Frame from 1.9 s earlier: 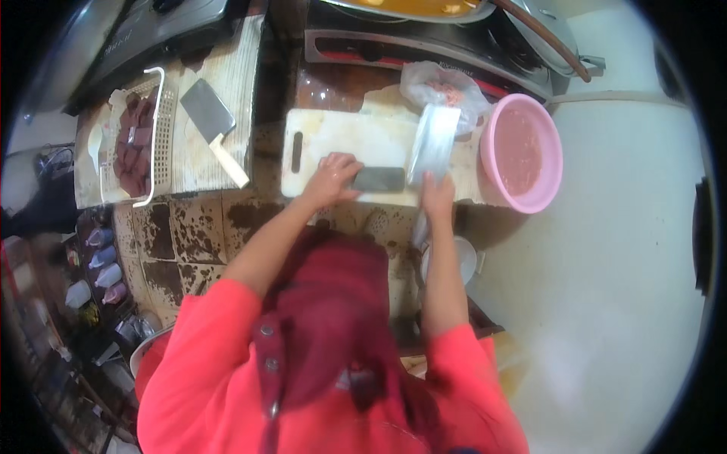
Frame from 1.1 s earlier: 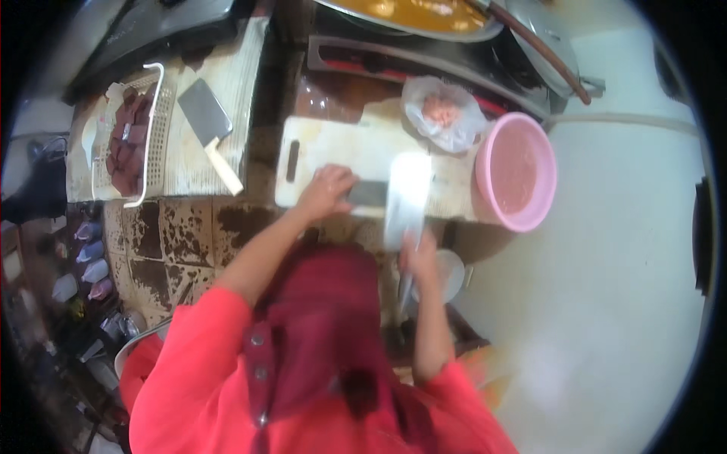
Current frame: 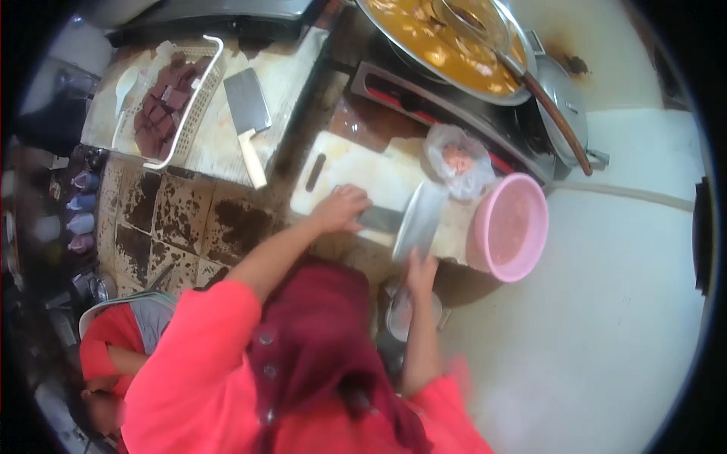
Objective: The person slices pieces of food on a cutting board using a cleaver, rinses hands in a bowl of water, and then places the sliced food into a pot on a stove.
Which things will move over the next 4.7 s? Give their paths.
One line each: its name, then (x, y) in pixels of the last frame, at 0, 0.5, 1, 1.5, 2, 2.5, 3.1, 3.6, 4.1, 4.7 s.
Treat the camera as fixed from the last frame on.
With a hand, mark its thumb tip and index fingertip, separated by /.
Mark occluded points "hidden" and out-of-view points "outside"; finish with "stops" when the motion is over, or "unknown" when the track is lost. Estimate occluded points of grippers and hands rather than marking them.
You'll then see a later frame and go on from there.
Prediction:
all-steel cleaver: (419, 226) (384, 254) (447, 212) (403, 215) (391, 246) (421, 218) (393, 185) (378, 184) (380, 181) (395, 232)
dark gray sharpening stone: (378, 218) (361, 218) (401, 219) (376, 212) (370, 214) (385, 192) (374, 204) (399, 200) (398, 200) (370, 204)
left hand: (360, 227)/(370, 203) (349, 228)/(358, 202) (382, 230)/(393, 206) (364, 225)/(374, 197) (359, 226)/(365, 203) (378, 219)/(367, 186) (370, 220)/(372, 193) (364, 222)/(366, 198) stops
right hand: (411, 249)/(411, 253) (387, 274)/(387, 276) (440, 235)/(442, 236) (398, 268)/(410, 240) (377, 290)/(399, 264) (396, 267)/(422, 239) (382, 229)/(399, 199) (374, 238)/(389, 206) (373, 235)/(390, 203) (388, 272)/(402, 240)

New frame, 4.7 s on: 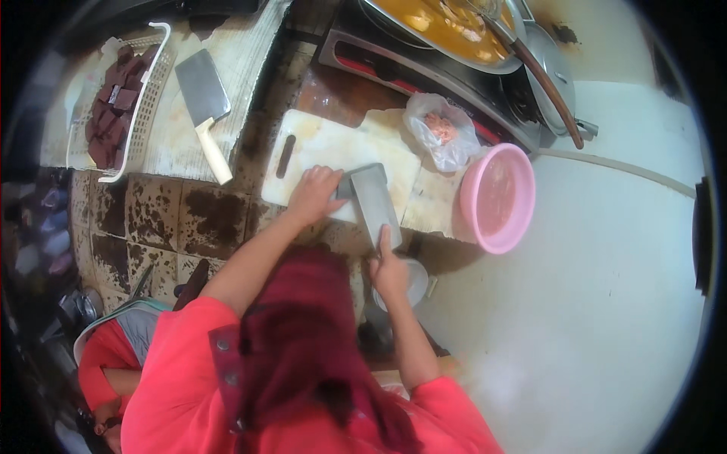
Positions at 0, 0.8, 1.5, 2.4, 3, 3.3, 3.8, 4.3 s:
all-steel cleaver: (377, 211) (371, 181) (347, 142) (350, 138) (378, 194) (339, 135) (363, 163) (527, 226)
dark gray sharpening stone: (349, 184) (347, 174) (377, 163) (377, 164) (347, 177) (372, 162) (356, 176) (441, 203)
left hand: (342, 199)/(340, 175) (341, 192)/(335, 162) (344, 194)/(342, 169) (339, 196)/(340, 168) (337, 195)/(334, 170) (341, 196)/(338, 173) (352, 198)/(348, 171) (428, 218)/(426, 203)
right hand: (373, 254)/(386, 219) (372, 236)/(384, 197) (354, 196)/(364, 157) (358, 203)/(368, 164) (378, 241)/(387, 203) (358, 200)/(366, 161) (374, 189)/(380, 151) (512, 257)/(511, 255)

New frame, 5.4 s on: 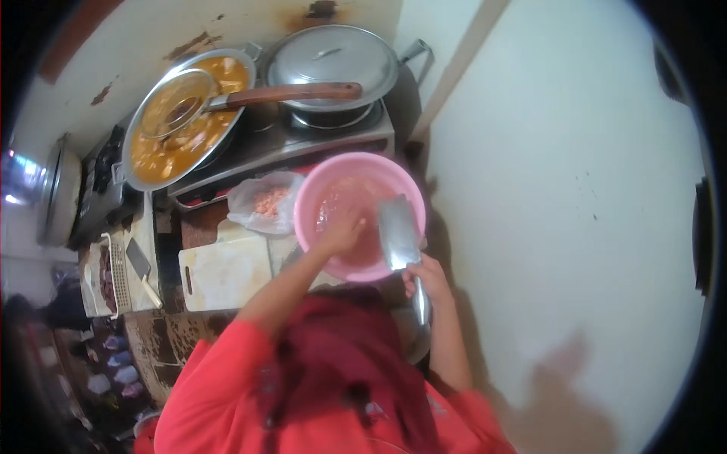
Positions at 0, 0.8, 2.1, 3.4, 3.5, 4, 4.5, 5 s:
all-steel cleaver: (400, 236) (364, 213) (389, 217) (281, 304) (274, 309) (273, 300) (263, 254) (255, 244)
dark gray sharpening stone: (291, 261) (291, 261) (291, 261) (248, 298) (245, 297) (247, 298) (252, 290) (250, 286)
left hand: (367, 235)/(365, 220) (391, 249)/(395, 230) (363, 210)/(370, 210) (253, 306)/(240, 288) stops
right hand: (408, 265)/(405, 262) (385, 272)/(385, 263) (393, 257)/(391, 260) (296, 324)/(304, 318) (288, 324)/(298, 318) (282, 308)/(289, 302) (274, 279)/(284, 273) (266, 274)/(278, 269)

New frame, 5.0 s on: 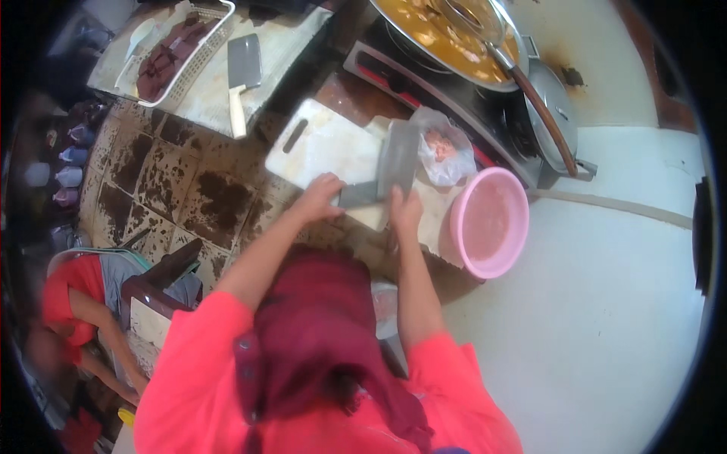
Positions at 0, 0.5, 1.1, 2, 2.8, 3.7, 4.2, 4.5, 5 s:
all-steel cleaver: (398, 166) (379, 210) (407, 165) (396, 163) (403, 169) (413, 140) (417, 167) (380, 398) hidden
dark gray sharpening stone: (358, 195) (345, 197) (364, 193) (360, 193) (361, 190) (387, 199) (404, 213) hidden hidden
left hand: (339, 213)/(342, 191) (337, 211)/(339, 188) (346, 207)/(350, 186) (345, 209)/(346, 187) (341, 207)/(342, 188) (374, 219)/(368, 200) (338, 214)/(335, 200) (236, 278)/(232, 276) (280, 326)/(280, 325)
right hand: (390, 200)/(395, 202) (386, 224)/(392, 220) (403, 196)/(411, 197) (398, 190)/(405, 193) (401, 194)/(406, 194) (424, 178)/(430, 179) (420, 202)/(426, 185) (265, 340)/(221, 315) (147, 430)/(138, 425)

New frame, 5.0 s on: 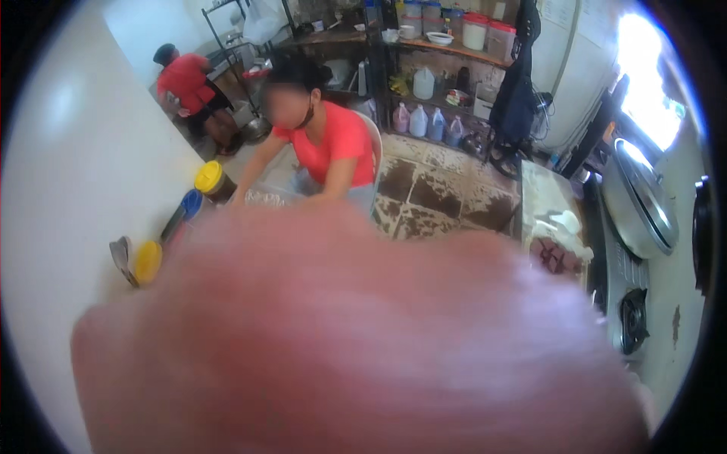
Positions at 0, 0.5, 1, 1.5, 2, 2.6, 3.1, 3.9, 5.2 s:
cleaver with cream handle: (549, 347) (547, 341) (544, 335) (482, 299) (366, 234) (122, 308) hidden hidden hidden
left hand: (317, 380)/(317, 379) (371, 293)/(371, 292) (403, 280)/(399, 282) (493, 278)/(490, 273) (416, 263)/(419, 258) (130, 325)/(133, 328) (128, 308)/(124, 307) (207, 308)/(193, 309) (446, 124)/(440, 121)
right hand: (321, 350)/(320, 335) (250, 247)/(254, 241) (516, 343)/(529, 344) (530, 329)/(537, 330) (421, 277)/(405, 251) (355, 297)/(354, 286) (407, 312)/(412, 309) (466, 274)/(469, 275) (464, 137)/(464, 139)

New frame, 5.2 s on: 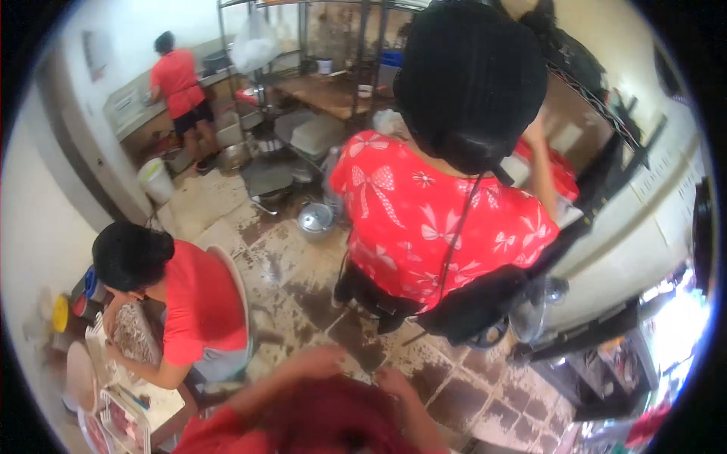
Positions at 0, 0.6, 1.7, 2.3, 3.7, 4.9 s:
left hand: (339, 369)/(342, 351) (283, 337)/(278, 323) (244, 263)/(239, 261) (226, 221)/(222, 222) (229, 164)/(230, 166) (248, 184)/(248, 176)
right hand: (372, 375)/(375, 370) (306, 313)/(308, 310) (290, 257)/(292, 258) (304, 216)/(303, 216) (278, 200)/(276, 200) (341, 218)/(346, 224)

